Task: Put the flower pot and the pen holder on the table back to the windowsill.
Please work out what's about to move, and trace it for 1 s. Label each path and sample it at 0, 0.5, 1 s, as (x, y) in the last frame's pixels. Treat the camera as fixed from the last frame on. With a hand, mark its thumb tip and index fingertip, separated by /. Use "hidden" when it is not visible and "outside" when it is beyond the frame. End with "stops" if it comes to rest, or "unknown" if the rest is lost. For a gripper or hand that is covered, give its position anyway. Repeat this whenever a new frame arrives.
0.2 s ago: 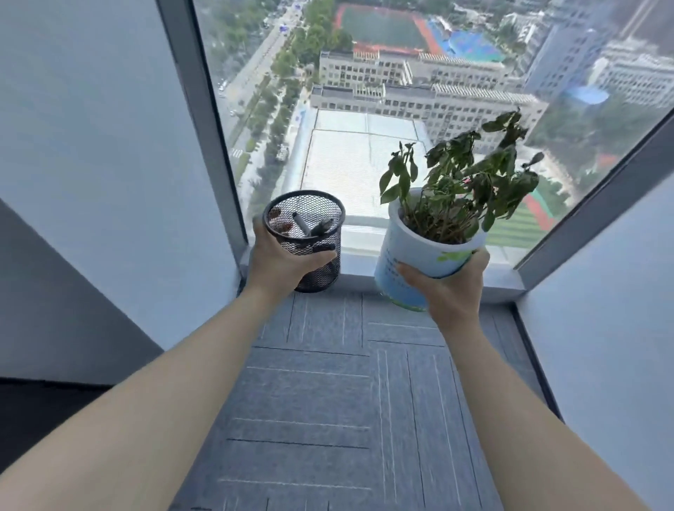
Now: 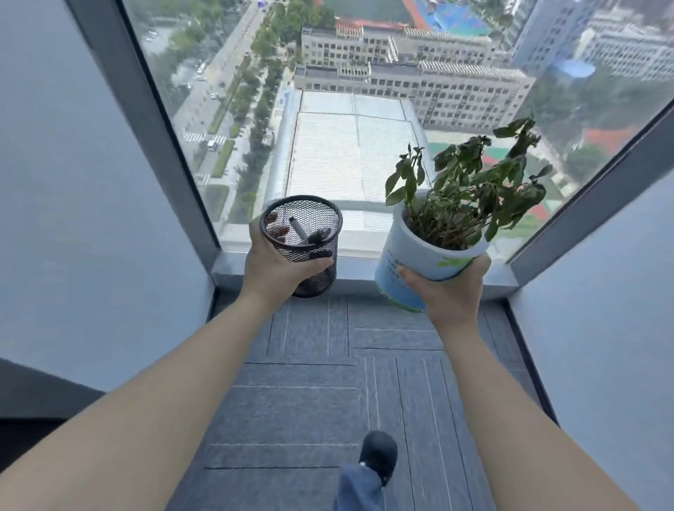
black mesh pen holder: (303, 243) (359, 211) (347, 254)
white and blue flower pot with green plant: (434, 247) (428, 213) (386, 256)
left hand: (333, 260)/(280, 212) (376, 218)/(344, 198) (356, 260)/(337, 246)
right hand: (398, 268)/(452, 241) (411, 224)/(437, 209) (376, 263)/(394, 252)

